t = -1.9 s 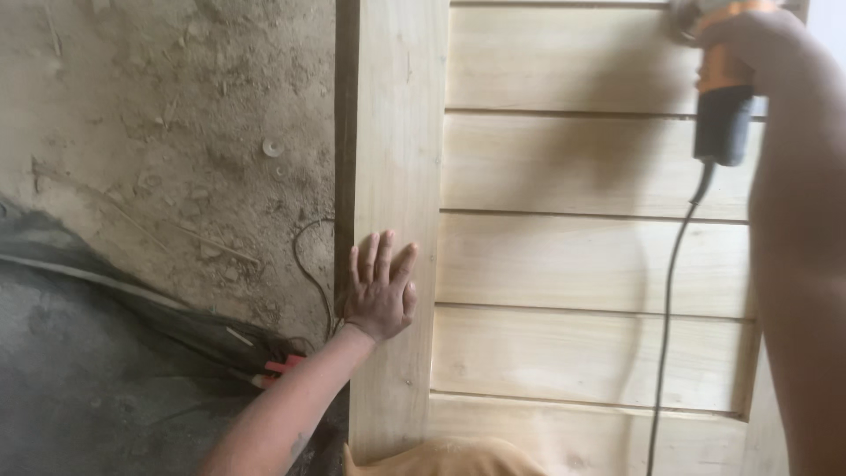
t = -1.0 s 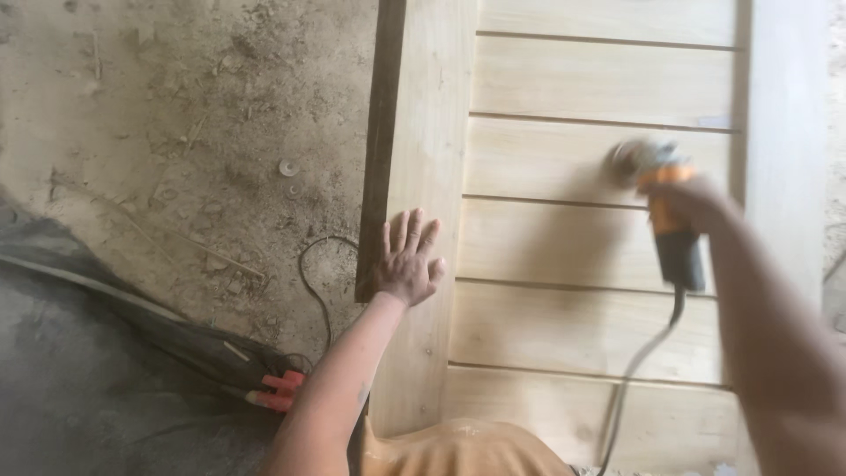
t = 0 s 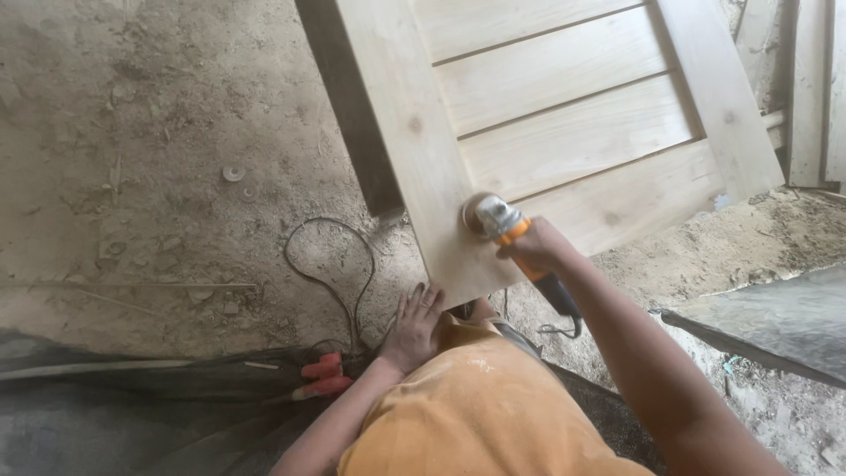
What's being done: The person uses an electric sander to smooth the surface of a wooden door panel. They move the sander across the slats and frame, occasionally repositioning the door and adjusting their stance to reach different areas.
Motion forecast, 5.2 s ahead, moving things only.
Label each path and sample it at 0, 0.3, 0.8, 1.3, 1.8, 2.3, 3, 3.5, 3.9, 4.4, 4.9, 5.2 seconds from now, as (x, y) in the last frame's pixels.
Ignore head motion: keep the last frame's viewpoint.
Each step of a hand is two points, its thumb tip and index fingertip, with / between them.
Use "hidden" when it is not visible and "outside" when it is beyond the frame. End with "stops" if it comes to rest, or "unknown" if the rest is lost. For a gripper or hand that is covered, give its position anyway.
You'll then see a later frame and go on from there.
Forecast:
orange and black electric sander: (524, 246) (474, 289) (626, 235) (786, 180) (673, 252) (488, 310) (771, 248) (773, 204) (659, 237) (793, 154) (823, 65) outside
left hand: (441, 317)/(439, 283) (390, 309)/(380, 283) (498, 268)/(491, 223) (536, 294)/(541, 257) (472, 312)/(469, 271) (395, 281)/(382, 247) (579, 267)/(582, 219) (622, 250)/(612, 196) (535, 260)/(508, 218) (663, 205)/(638, 167) (709, 175)/(683, 140) (707, 172)/(677, 145)
right hand: (501, 262)/(511, 251) (467, 315)/(475, 297) (602, 231)/(616, 226) (765, 169)/(777, 170) (650, 249)/(658, 240) (478, 328)/(490, 319) (747, 236)/(756, 237) (744, 201)/(752, 192) (655, 249)/(660, 241) (782, 167)/(778, 158) (812, 83)/(806, 81) outside

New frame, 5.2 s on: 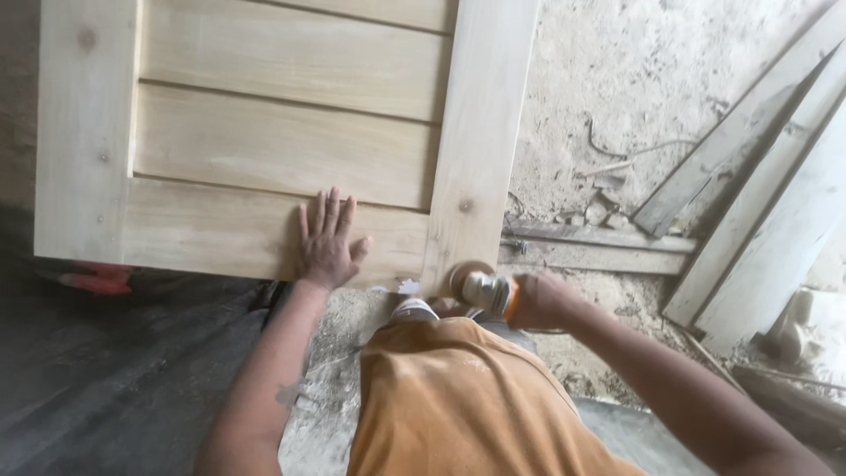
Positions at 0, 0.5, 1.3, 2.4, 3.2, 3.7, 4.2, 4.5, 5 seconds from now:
orange and black electric sander: (516, 300) (560, 102) (510, 112) outside outside outside outside outside outside
left hand: (368, 240)/(349, 196) (465, 243)/(438, 206) (472, 213)/(430, 234) outside outside outside outside outside outside
right hand: (513, 314)/(514, 298) (538, 111)/(540, 99) (526, 130)/(511, 112) outside outside outside outside outside outside

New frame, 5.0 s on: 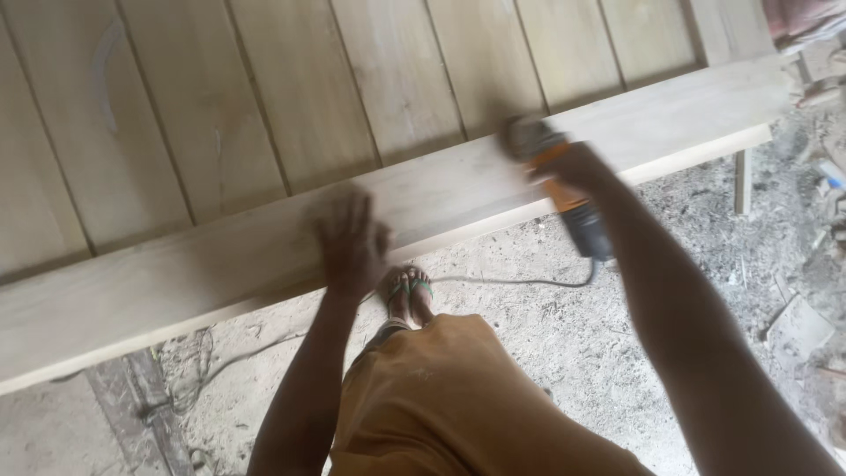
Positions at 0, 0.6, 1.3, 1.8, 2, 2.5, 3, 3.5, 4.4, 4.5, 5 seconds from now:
orange and black electric sander: (562, 182) (505, 182) outside outside outside outside outside (694, 79) outside outside outside
left hand: (385, 234)/(362, 197) (157, 248)/(91, 265) (664, 126)/(633, 85) (655, 120)/(624, 95) (696, 123)/(674, 97) (834, 53)/(800, 29) (768, 129)/(731, 149) (839, 139)/(810, 166) outside outside (769, 66)/(743, 100)
right hand: (533, 183)/(543, 171) (489, 203)/(499, 187) outside outside/(845, 111) (830, 94)/(825, 82) outside outside/(785, 5) (706, 99)/(685, 100) outside outside outside

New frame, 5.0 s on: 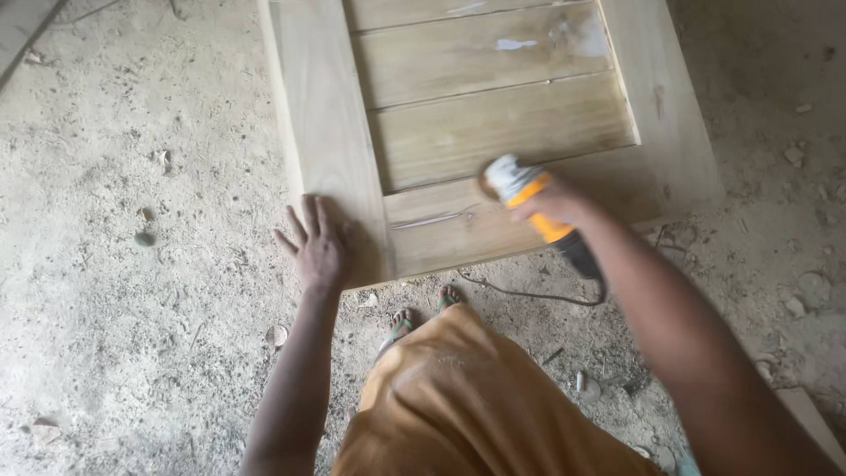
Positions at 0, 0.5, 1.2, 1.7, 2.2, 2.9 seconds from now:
orange and black electric sander: (539, 212) (567, 248) (741, 222) (757, 182) outside (714, 115)
left hand: (346, 223)/(317, 198) (370, 277)/(328, 251) (616, 264)/(590, 226) (499, 185)/(450, 173) (584, 142)/(529, 152) (679, 164)/(643, 162)
right hand: (518, 223)/(517, 204) (545, 264)/(545, 240) (719, 229)/(719, 208) (736, 193)/(726, 175) outside (738, 124)/(713, 113)

